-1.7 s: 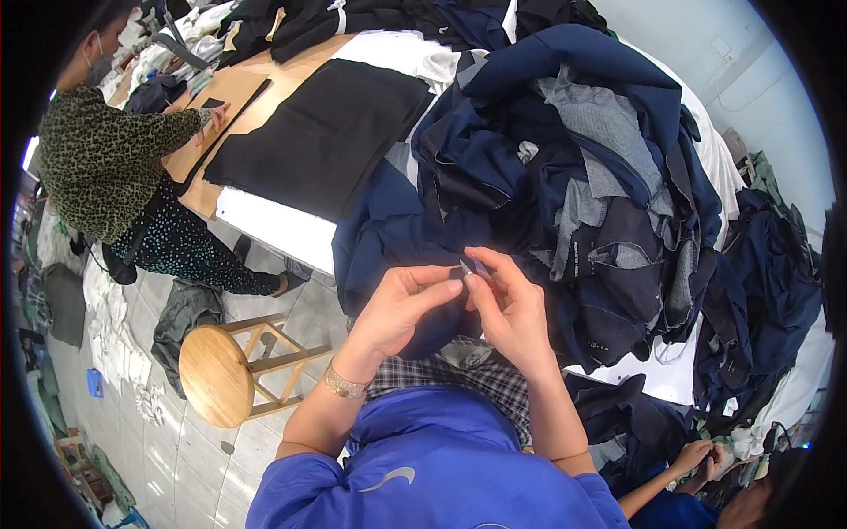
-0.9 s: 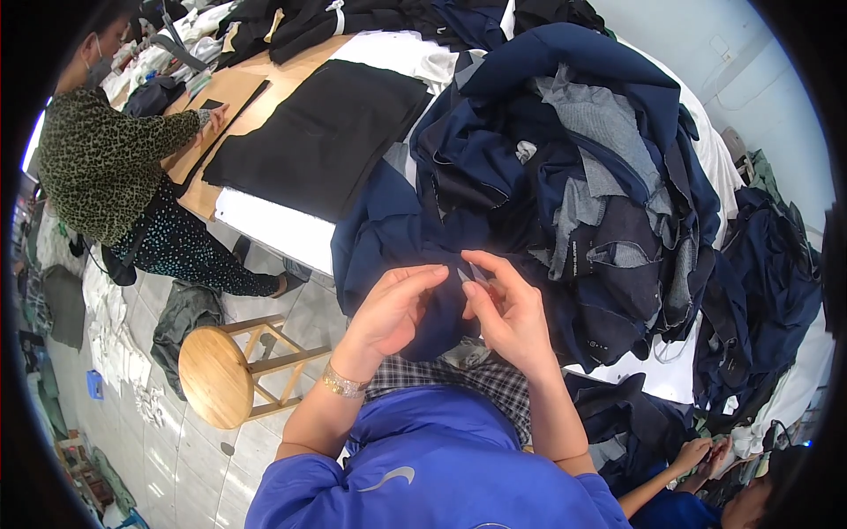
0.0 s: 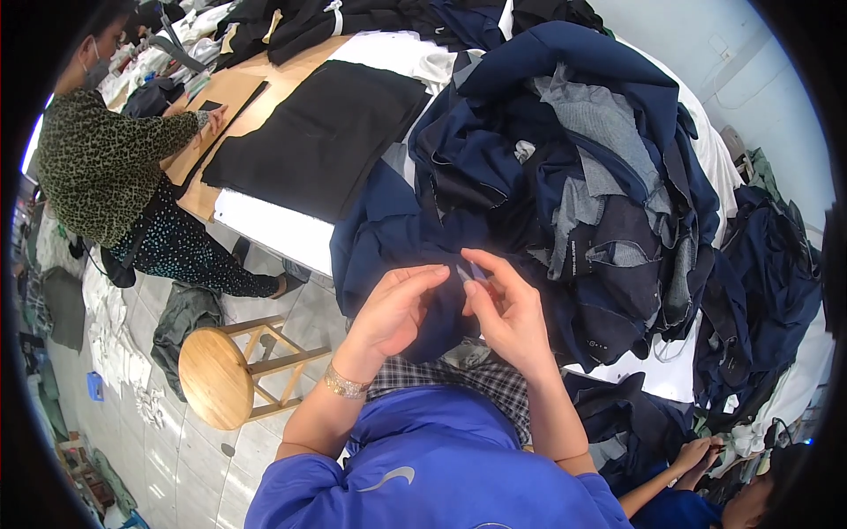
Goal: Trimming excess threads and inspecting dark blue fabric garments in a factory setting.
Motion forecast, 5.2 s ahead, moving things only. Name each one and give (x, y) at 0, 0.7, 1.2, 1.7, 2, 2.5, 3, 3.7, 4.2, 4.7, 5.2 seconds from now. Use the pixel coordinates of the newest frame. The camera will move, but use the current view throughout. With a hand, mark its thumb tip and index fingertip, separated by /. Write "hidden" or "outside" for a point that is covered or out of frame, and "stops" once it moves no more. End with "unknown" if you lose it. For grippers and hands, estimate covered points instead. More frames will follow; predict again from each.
red-handled thread snips: (475, 276) (489, 269) (490, 275) (504, 275) (515, 275) (524, 264) (493, 291) (489, 286) (524, 269) (623, 359) (703, 447)
dark blue fabric piece: (404, 251) (403, 251) (406, 253) (408, 255) (408, 254) (408, 253) (409, 251) (410, 253) (412, 255) (418, 270) (470, 288)
left hand: (441, 271)/(453, 269) (440, 272)/(455, 270) (451, 279)/(463, 270) (456, 283)/(468, 274) (449, 278)/(463, 276) (448, 278)/(460, 278) (440, 271)/(452, 272) (448, 279)/(461, 277) (448, 279)/(462, 278) (501, 350)/(510, 332) (404, 221)/(373, 192)
right hand: (471, 287)/(468, 255) (481, 276)/(484, 252) (474, 276)/(480, 268) (480, 276)/(484, 273) (486, 274)/(485, 271) (500, 259)/(500, 257) (478, 294)/(494, 289) (473, 292)/(495, 289) (493, 280)/(506, 268) (506, 319)/(510, 326) (670, 483)/(671, 466)

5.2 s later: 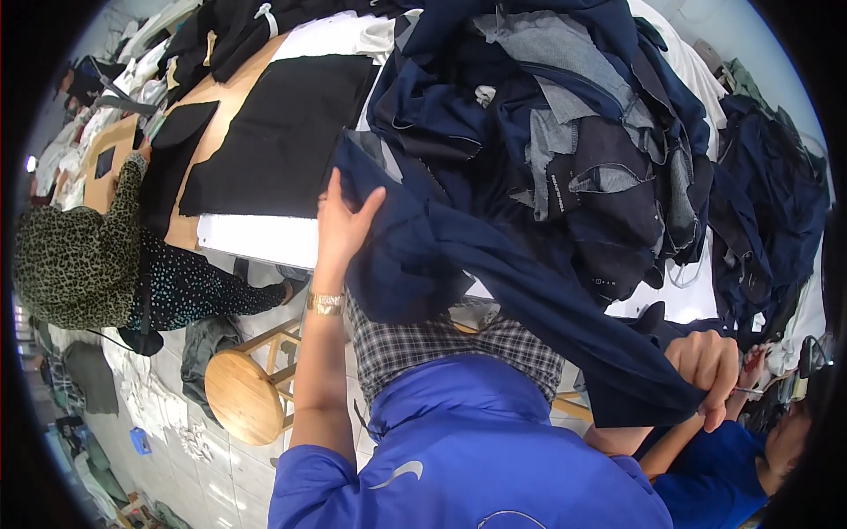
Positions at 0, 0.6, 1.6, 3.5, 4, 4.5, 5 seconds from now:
red-handled thread snips: (736, 389) (731, 359) (726, 361) (722, 324) (718, 339) (716, 316) (564, 352)
dark blue fabric piece: (450, 251) (422, 251) (447, 257) (375, 207) (414, 291) (374, 270) (418, 249)
left hand: (378, 197)/(342, 176) (204, 248)/(207, 231) (331, 117)/(328, 116) unknown
right hand: (703, 433)/(703, 412) (707, 396)/(704, 381) (703, 398)/(699, 385) (717, 365)/(698, 351) (711, 365)/(696, 356) (711, 344)/(695, 338) (533, 368)/(547, 367)

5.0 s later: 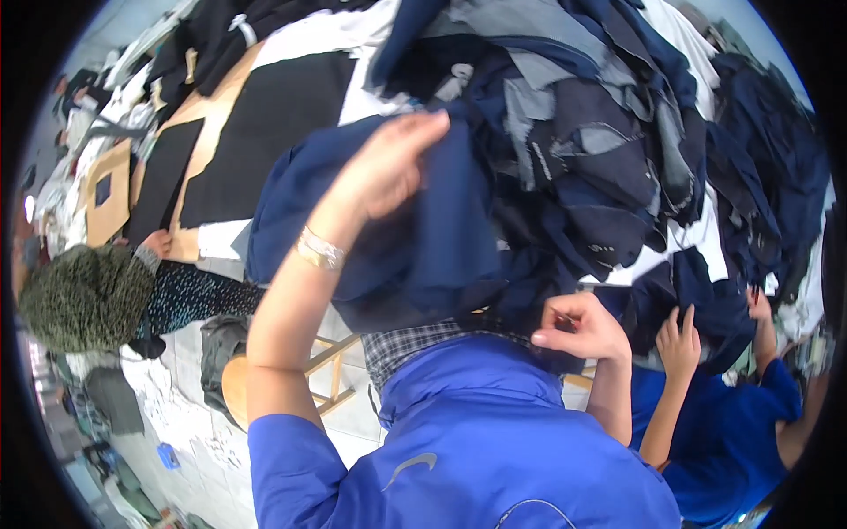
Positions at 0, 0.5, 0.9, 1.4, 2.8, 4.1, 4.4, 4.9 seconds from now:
red-handled thread snips: (565, 321) (583, 280) (534, 237) (646, 184) (530, 223) (518, 211) (502, 214) (492, 226)
dark blue fabric piece: (404, 231) (433, 222) (433, 244) (464, 223) (418, 181) (401, 192) stops
left hand: (436, 117)/(422, 116) (478, 298)/(475, 269) (487, 207)/(486, 194) (457, 203)/(453, 203) (478, 224)/(480, 207) (452, 218)/(463, 212) stops
right hand: (535, 341)/(550, 339) (553, 281)/(550, 275) (497, 239)/(496, 208) (623, 169)/(622, 149) (510, 222)/(507, 206) (513, 220)/(496, 198) (493, 228)/(486, 196) (490, 240)/(477, 202)

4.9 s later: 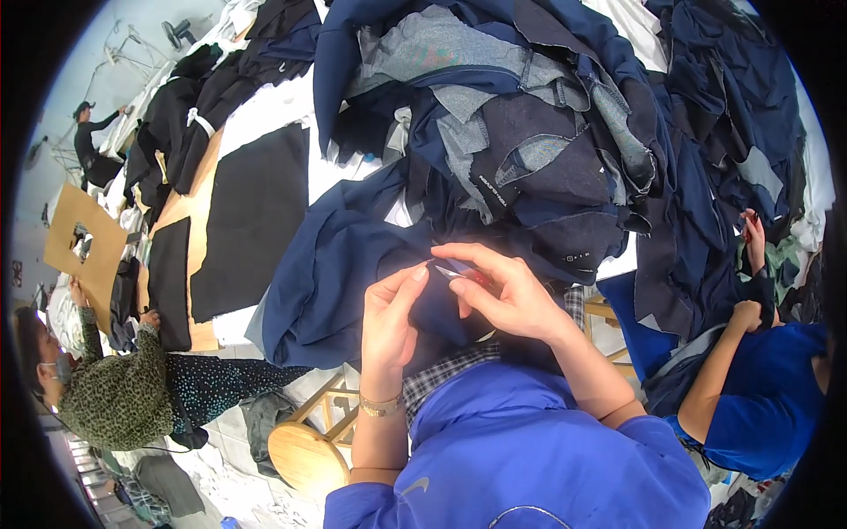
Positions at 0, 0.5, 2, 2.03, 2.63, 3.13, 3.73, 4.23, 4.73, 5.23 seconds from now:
red-handled thread snips: (458, 271) (457, 259) (460, 281) (460, 281) (463, 276) (467, 271) (460, 277) (478, 256) (459, 279) (458, 276)
right hand: (459, 285)/(438, 253) (456, 269)/(440, 240) (468, 260)/(440, 237) (468, 259)/(439, 236) (469, 257)/(445, 229) (473, 263)/(452, 232) (464, 270)/(442, 242) (480, 250)/(462, 218) (463, 275)/(444, 242) (463, 274)/(445, 241)

